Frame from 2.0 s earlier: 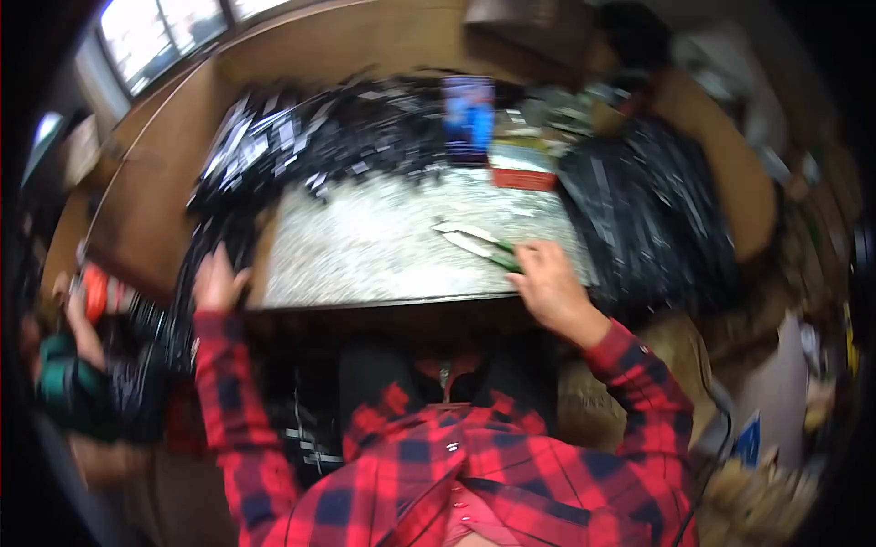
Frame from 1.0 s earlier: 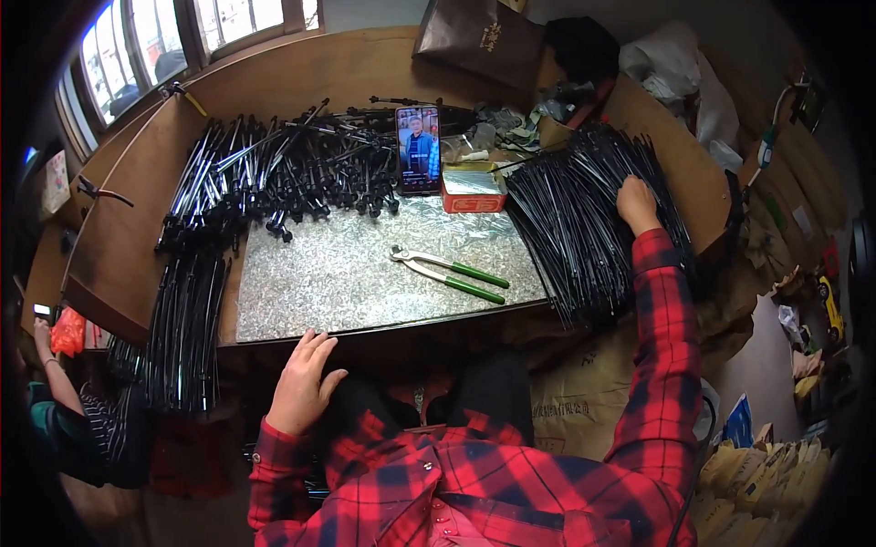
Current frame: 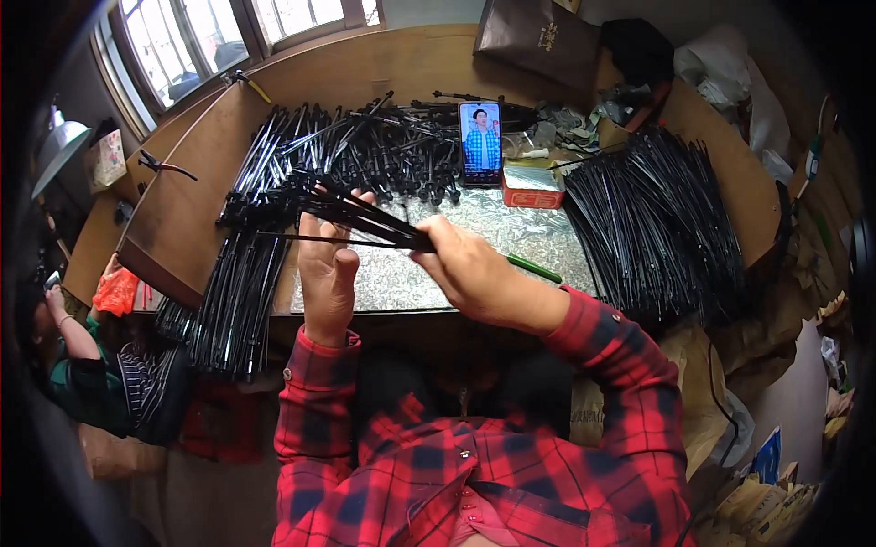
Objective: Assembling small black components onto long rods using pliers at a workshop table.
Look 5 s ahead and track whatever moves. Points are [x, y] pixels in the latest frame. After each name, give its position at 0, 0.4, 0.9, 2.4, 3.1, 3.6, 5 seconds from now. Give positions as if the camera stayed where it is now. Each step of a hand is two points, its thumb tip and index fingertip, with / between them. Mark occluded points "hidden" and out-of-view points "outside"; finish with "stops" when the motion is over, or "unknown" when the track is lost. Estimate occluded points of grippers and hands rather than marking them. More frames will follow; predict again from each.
bundle of black umbrella ribs: [383, 226] [352, 202] [350, 245] [374, 283] [378, 270] [398, 236] [374, 233]
left hand: [345, 258]/[328, 184] [383, 183]/[380, 187] [279, 199]/[295, 204] [288, 256]/[337, 231] [280, 253]/[334, 224] [297, 275]/[291, 267] [401, 232]/[410, 201]
right hand: [419, 256]/[416, 235] [381, 254]/[378, 219] [440, 288]/[436, 259] [443, 312]/[460, 320] [466, 303]/[481, 311] [488, 295]/[492, 308] [623, 185]/[630, 177]

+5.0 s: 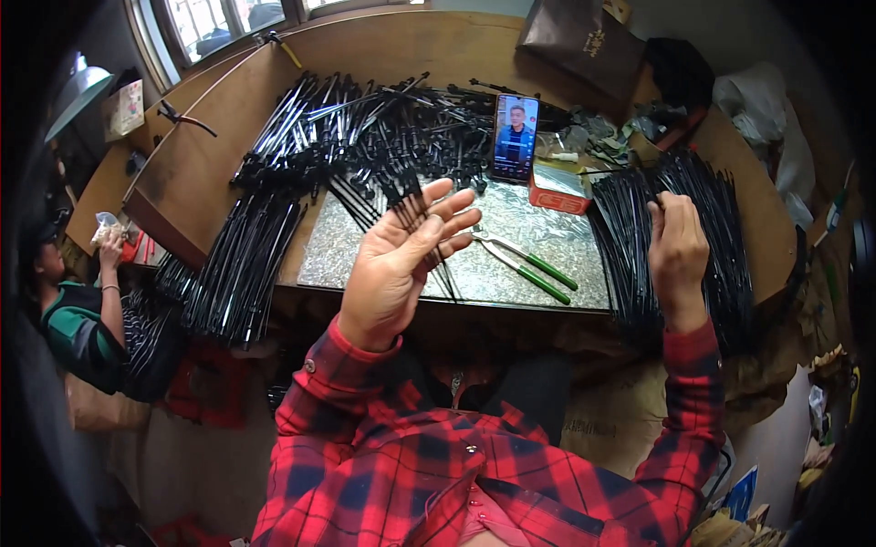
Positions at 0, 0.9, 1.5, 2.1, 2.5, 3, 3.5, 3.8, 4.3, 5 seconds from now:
bundle of black umbrella ribs: [404, 212] [436, 242] [438, 243] [408, 233] [426, 206] [438, 199] [442, 223] [441, 267] [456, 268] [455, 264]
single black umbrella rib: hidden hidden [486, 251] [601, 213] hidden hidden hidden hidden hidden hidden
left hand: [434, 215]/[446, 184] [468, 253]/[482, 250] [471, 251]/[482, 254] [422, 229]/[438, 262] [453, 211]/[459, 179] [337, 219]/[320, 190] [420, 172]/[436, 175] [447, 244]/[453, 246] [464, 263]/[465, 247] [460, 257]/[456, 248]
right hand: [656, 203]/[665, 196] [487, 279]/[501, 259] [492, 251]/[488, 245] [598, 167]/[583, 171] [478, 289]/[462, 269] [511, 255]/[493, 265] [485, 305]/[477, 312] [497, 314]/[497, 300] [475, 248]/[472, 243] [457, 240]/[458, 232]

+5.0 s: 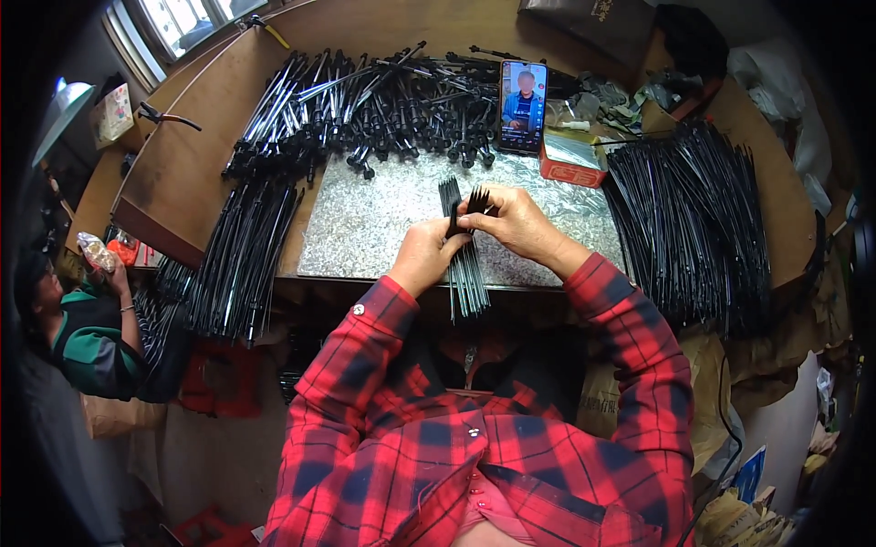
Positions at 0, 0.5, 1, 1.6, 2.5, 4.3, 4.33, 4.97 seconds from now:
thin metal wire: hidden hidden hidden hidden [597, 129] [501, 217] [499, 218] [495, 225]
left hand: [468, 238]/[463, 228] [471, 233]/[464, 225] [469, 226]/[461, 182] [467, 225]/[477, 220] [462, 212]/[471, 201] [479, 225]/[485, 214] [478, 228]/[485, 215] [488, 235]/[498, 218]
right hand: [464, 221]/[464, 212] [469, 218]/[465, 208] [466, 227]/[462, 224] [547, 158]/[541, 154] [582, 144]/[583, 142] [526, 218]/[520, 206] [527, 219]/[520, 207] [533, 228]/[526, 217]

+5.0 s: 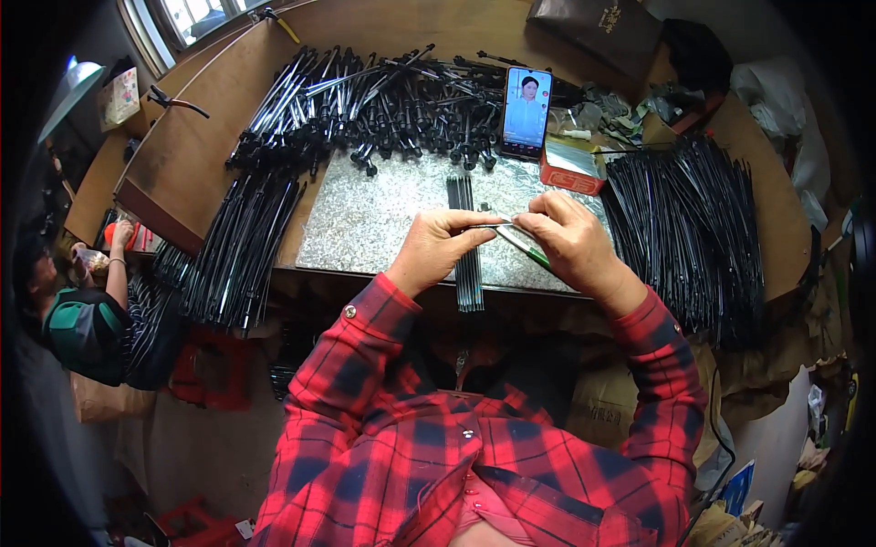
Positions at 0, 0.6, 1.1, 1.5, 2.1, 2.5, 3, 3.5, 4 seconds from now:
green-handled pliers: [521, 243] [521, 243] [521, 243] [523, 236] [569, 239] stops
bundle of black umbrella ribs: [465, 249] [468, 249] [465, 249] [469, 274] [455, 288] [453, 293] [454, 302] [454, 307] [456, 313]
thin metal wire: [495, 224] [472, 230] [467, 270] [463, 339] [427, 365] [422, 375] [422, 385] [426, 390] [422, 395]
thin metal wire: hidden hidden hidden hidden hidden hidden [577, 146] [491, 234] [496, 239]
left hand: [488, 235]/[499, 219] [480, 242]/[486, 212] [473, 325]/[466, 237] [483, 347]/[485, 281] [461, 360]/[467, 318] [458, 374]/[462, 320] [459, 385]/[463, 330] [462, 394]/[460, 331] [462, 398]/[459, 336]
right hand: [533, 230]/[526, 218] [482, 248]/[474, 221] [484, 278]/[480, 263] [529, 245]/[530, 221] [577, 167]/[581, 165] [582, 157]/[581, 158] [581, 152]/[585, 147] [522, 250]/[511, 238] [527, 253]/[520, 244]

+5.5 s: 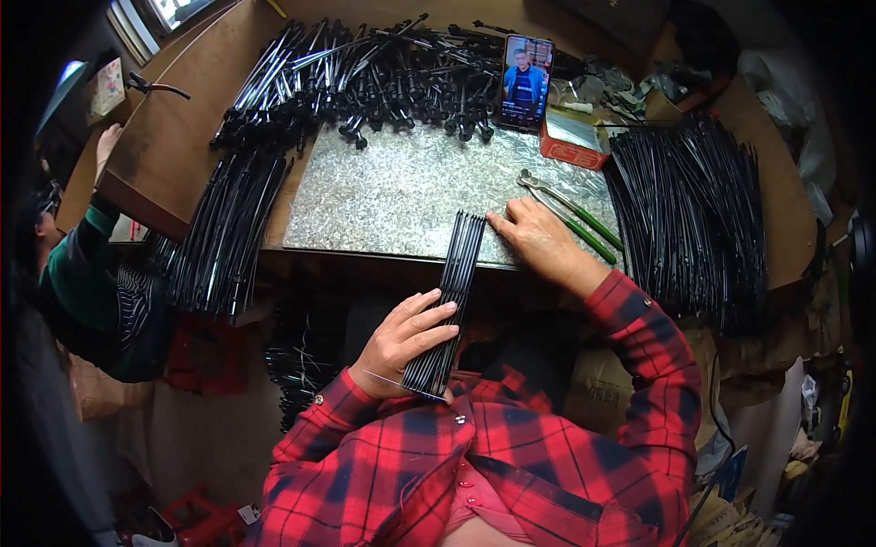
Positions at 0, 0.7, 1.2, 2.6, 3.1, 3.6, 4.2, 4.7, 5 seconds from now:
bundle of black umbrella ribs: [450, 304] [448, 301] [424, 324] [485, 274] [477, 290] [472, 280] [436, 274] [410, 296] [413, 294]
thin metal wire: [407, 387] [406, 383] hidden hidden hidden [450, 348] [418, 345] [412, 361] [415, 362]
thin metal wire: [478, 216] [472, 215] hidden [477, 247] [445, 261] [469, 224] [426, 219] [393, 243] [390, 240]
umbrella shaft with round black cap: hidden hidden hidden [433, 73] [214, 127] [352, 284] [368, 271] [378, 270] [383, 271]
left hand: [453, 398]/[456, 329] [451, 393]/[452, 321] [427, 394]/[424, 266] [418, 86]/[415, 78] [63, 165]/[98, 103] [305, 212]/[322, 203] [365, 232]/[356, 193] [371, 241]/[372, 199] [377, 248]/[377, 207]
right hand: [513, 232]/[493, 214] [494, 245]/[491, 200] [446, 323]/[437, 293] [481, 295]/[471, 290] [469, 305]/[461, 297] [463, 283]/[452, 278] [422, 283]/[417, 274] [405, 304]/[401, 288] [404, 302]/[406, 291]

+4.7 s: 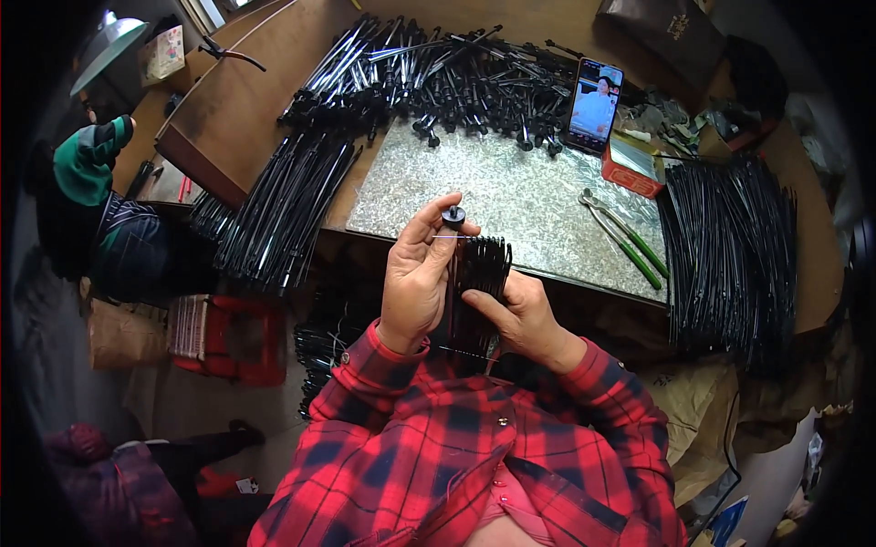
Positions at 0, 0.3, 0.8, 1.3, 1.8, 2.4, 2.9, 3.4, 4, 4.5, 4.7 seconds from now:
bundle of black umbrella ribs: [475, 291] [478, 289] [480, 286] [475, 279] [470, 278] [468, 291] [462, 295] [458, 283] [444, 287] stops
thin metal wire: [465, 238] [464, 235] [450, 241] [465, 243] [460, 242] [453, 241] [467, 237] [472, 254] [458, 255] [464, 263] [465, 264]
umbrella shaft with round black cap: [452, 260] [457, 262] [461, 261] [458, 260] [454, 257] [462, 266] [467, 267] [452, 265] [434, 270] stops
left hand: [450, 231]/[455, 192] [454, 239]/[459, 200] [470, 255]/[462, 210] [451, 247]/[459, 222] [439, 246]/[455, 225] [442, 239]/[476, 240] [451, 240]/[463, 230] [494, 273]/[451, 233] [473, 265]/[448, 255] [482, 284]/[451, 258] [482, 282]/[449, 253]
right hand: [469, 298]/[466, 282] [469, 296]/[471, 286] [469, 296]/[472, 290] [461, 301]/[468, 285] [460, 298]/[463, 289] [459, 309]/[457, 295] [451, 318]/[450, 301] [455, 310]/[458, 302] [457, 302]/[459, 295] [461, 308]/[468, 240] [462, 305]/[477, 235]

